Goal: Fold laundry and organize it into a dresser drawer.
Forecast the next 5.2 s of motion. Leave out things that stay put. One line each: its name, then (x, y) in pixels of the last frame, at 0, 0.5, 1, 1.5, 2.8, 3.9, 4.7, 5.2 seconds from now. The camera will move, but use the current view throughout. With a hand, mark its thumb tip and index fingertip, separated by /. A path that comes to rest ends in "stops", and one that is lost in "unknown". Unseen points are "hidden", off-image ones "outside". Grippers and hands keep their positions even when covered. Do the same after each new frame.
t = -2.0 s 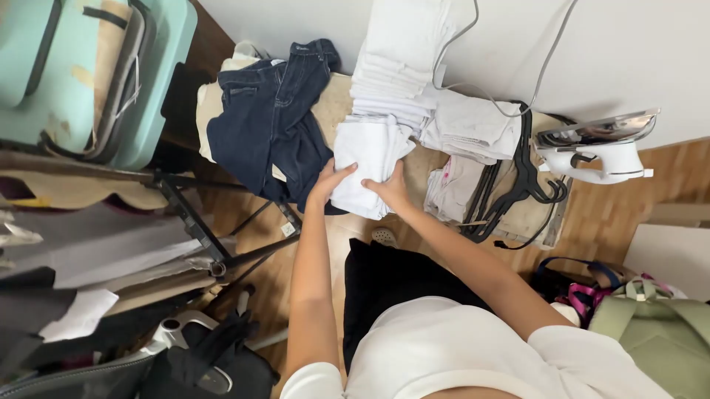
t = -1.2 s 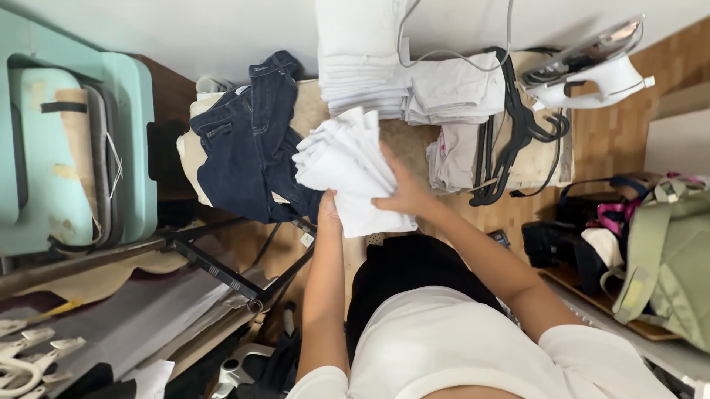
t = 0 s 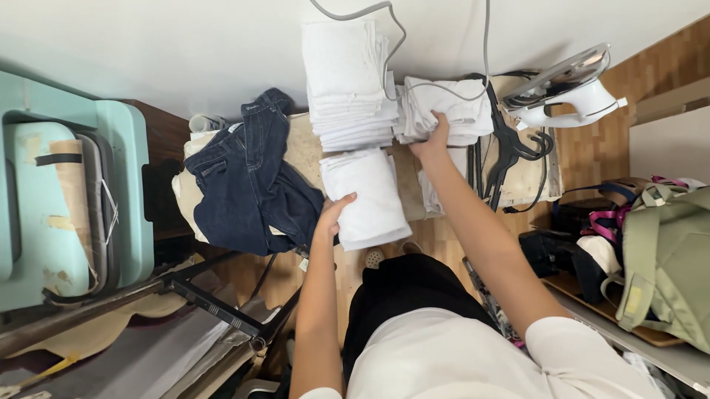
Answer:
stack of folded white undershirts: (446, 109) (483, 116) (522, 137) (463, 155) (301, 211) (281, 166) (272, 165) (278, 167)
folded pink-printed white underwear: (442, 183) (442, 183) (452, 182) (358, 178) (269, 247) (254, 204) (243, 200) (251, 201)
stack of folded white towels: (344, 69) (344, 69) (344, 69) (344, 69) (344, 69) (351, 63) (335, 75) (327, 74)
left hand: (354, 195)/(348, 191) (396, 182)/(379, 165) (457, 180)/(445, 178) (354, 178)/(368, 167) (300, 217)/(312, 193) (273, 193)/(289, 171) (259, 188)/(273, 169) (267, 193)/(281, 179)
right hand: (435, 111)/(420, 104) (492, 122)/(474, 120) (544, 155)/(515, 146) (474, 181)/(465, 163) (328, 182)/(322, 146) (384, 58)/(401, 56) (351, 76)/(351, 79) (345, 77)/(342, 77)

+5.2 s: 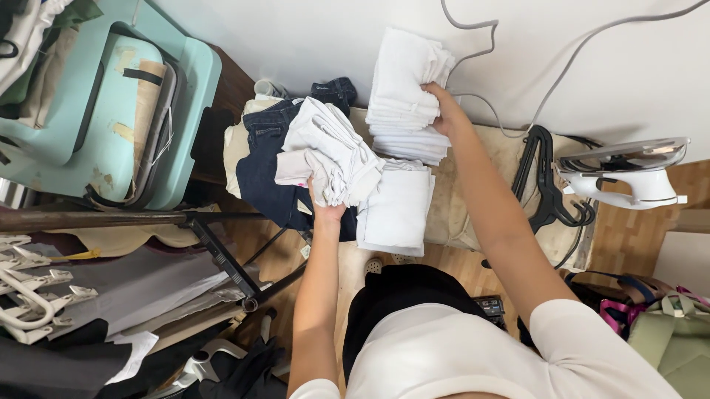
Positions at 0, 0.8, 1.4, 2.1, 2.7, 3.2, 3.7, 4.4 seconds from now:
stack of folded white undershirts: (335, 146) (365, 176) (488, 271) (486, 249) (474, 249) (539, 218) outside outside
folded pink-printed white underwear: (300, 168) (332, 196) (444, 247) (445, 228) (431, 234) (495, 220) (673, 67) hidden
stack of folded white towels: (407, 78) (458, 188) (665, 369) (581, 326) (595, 270) (642, 173) outside outside
left hand: (313, 167)/(331, 159) (346, 207)/(360, 202) (446, 260)/(461, 259) (446, 243)/(464, 244) (437, 251)/(460, 245) (515, 239)/(524, 226) (700, 61)/(690, 51) outside
right hand: (424, 86)/(419, 85) (519, 169)/(486, 154) outside/(672, 364) (602, 364)/(608, 328) (630, 301)/(620, 272) (689, 179)/(652, 161) outside outside

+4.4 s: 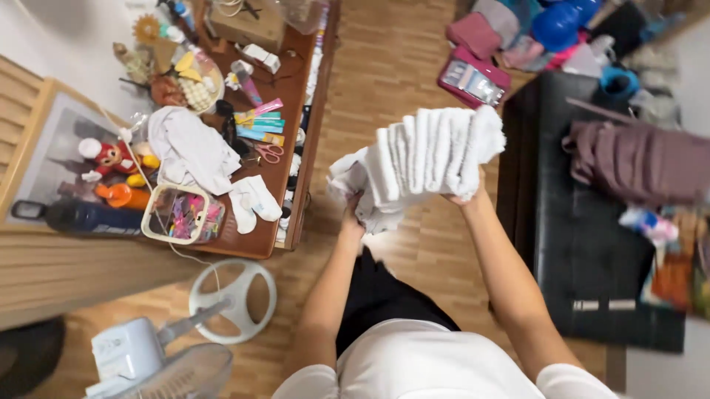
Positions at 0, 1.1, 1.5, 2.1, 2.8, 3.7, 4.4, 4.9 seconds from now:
stack of folded white undershirts: (364, 188) (293, 202) (310, 203) (308, 184) (309, 173) (321, 188) (363, 212) (367, 195)
folded pink-printed white underwear: hidden (300, 227) (321, 229) (317, 209) (319, 198) (333, 212) (380, 231) (383, 217)
stack of folded white towels: (435, 153) (288, 129) (276, 119) (282, 104) stops
wooden dresser drawer: (311, 122) (311, 122) (311, 122) (311, 122) (311, 122) (313, 95) (325, 99) (340, 103)
left hand: (359, 193)/(365, 186) (310, 204)/(308, 191) (327, 225)/(322, 214) (322, 204)/(317, 195) (324, 192)/(319, 184) (338, 206)/(331, 197) (384, 227)/(376, 220) (387, 211)/(380, 207)
right hand: (450, 170)/(428, 157) (296, 104)/(291, 113) (278, 94)/(267, 74) (282, 114)/(265, 108) (303, 100)/(280, 83) (338, 104)/(319, 96) (364, 119)/(345, 115) (389, 122)/(375, 122)

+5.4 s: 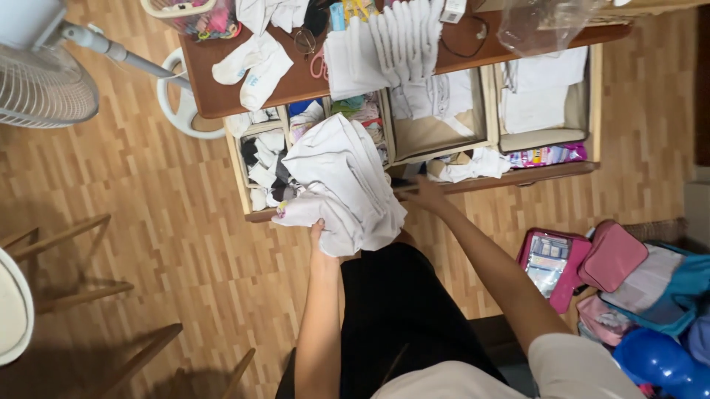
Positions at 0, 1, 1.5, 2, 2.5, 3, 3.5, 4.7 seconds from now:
stack of folded white undershirts: (346, 177) (439, 166) (419, 215) (429, 215) (434, 216) (438, 216) (434, 214) (410, 195)
folded pink-printed white underwear: (314, 217) (403, 209) (411, 255) (427, 256) (432, 258) (435, 257) (433, 254) (409, 226)
folded white garment: (449, 98) (449, 98) (434, 100) (429, 104) (433, 114) (434, 116) (435, 115) (443, 115)
left hand: (326, 216)/(332, 204) (415, 210)/(407, 200) (415, 253)/(414, 244) (431, 257)/(430, 251) (436, 259)/(432, 252) (441, 255)/(438, 249) (439, 255)/(436, 249) (421, 227)/(408, 221)
right hand: (397, 196)/(408, 181) (454, 173)/(440, 156) (427, 117)/(441, 90) (432, 132)/(422, 104) (432, 109)/(449, 93) (437, 119)/(452, 103) (450, 103)/(463, 88) (478, 124)/(462, 114)

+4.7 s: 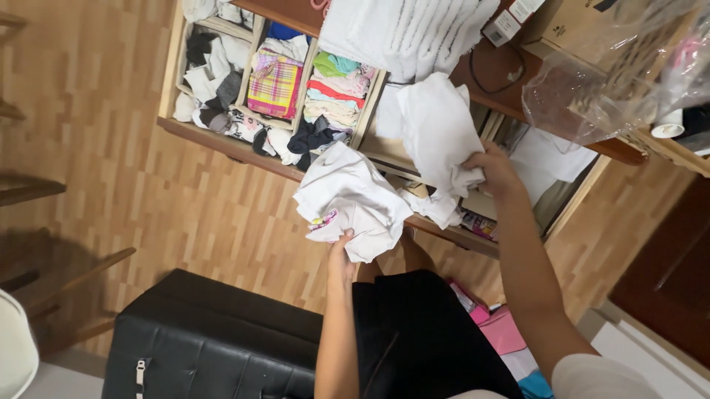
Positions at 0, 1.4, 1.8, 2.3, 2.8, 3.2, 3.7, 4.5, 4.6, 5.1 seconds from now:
stack of folded white undershirts: (355, 197) (370, 168) (363, 181) stops
folded pink-printed white underwear: (342, 224) (399, 224) (372, 202) (359, 230) (317, 166) (219, 211) (238, 187) (275, 130) (291, 121) (309, 140)
dark navy underwear: (311, 136) (311, 136) (311, 136) (311, 136) (311, 136) (308, 143) (316, 120) (313, 118) stops
left hand: (351, 233)/(344, 219) (346, 197)/(362, 185) (349, 205)/(340, 197) (359, 226)/(337, 225) (322, 169)/(308, 160) (215, 214)/(218, 204) (236, 189)/(230, 184) (276, 131)/(269, 115) (302, 131)/(294, 110) (330, 152)/(328, 150)
right hand: (468, 164)/(460, 143) (386, 212)/(381, 208) (382, 199)/(377, 192) (369, 229)/(367, 212) (357, 161)/(348, 144) (313, 157)/(300, 133) (322, 123)/(312, 114) (323, 134)/(311, 129) (313, 134)/(305, 119) (327, 118)/(305, 104)

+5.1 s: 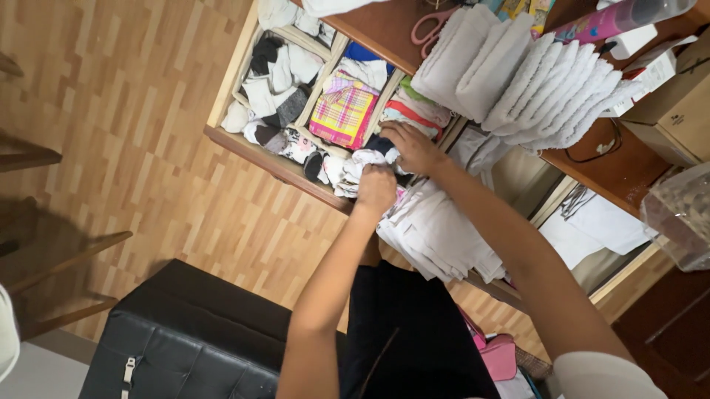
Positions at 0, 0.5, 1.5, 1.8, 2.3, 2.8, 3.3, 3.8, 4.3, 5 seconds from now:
stack of folded white undershirts: (437, 233) (437, 233) (437, 233) (437, 233) (437, 233) (426, 236) (499, 236) (407, 232) (403, 233) (457, 220)
folded pink-printed white underwear: (372, 168) (393, 173) (394, 163) (396, 162) (404, 161) stops
white strappy undershirt: (477, 152) (477, 152) (477, 152) (477, 152) (477, 152) (477, 152) (477, 152) (473, 149) (488, 154) (488, 142)
dark navy underwear: (379, 144) (386, 139) (396, 125) stops
left hand: (389, 182)/(385, 178) (399, 174)/(399, 165) (380, 153)/(385, 148) (379, 151)/(388, 139) (385, 173)/(382, 155) (422, 245)/(398, 229) (485, 252)/(472, 223) (383, 245)/(391, 237) (381, 250)/(385, 240) (439, 243)/(431, 224)
right hand: (398, 150)/(380, 134) (410, 158)/(400, 143) (401, 178)/(403, 153) (409, 153)/(408, 149) (438, 203)/(444, 174) (436, 237)/(455, 205) (503, 246)/(488, 233) (465, 147)/(484, 141) (492, 151)/(485, 143) (515, 161)/(513, 154)

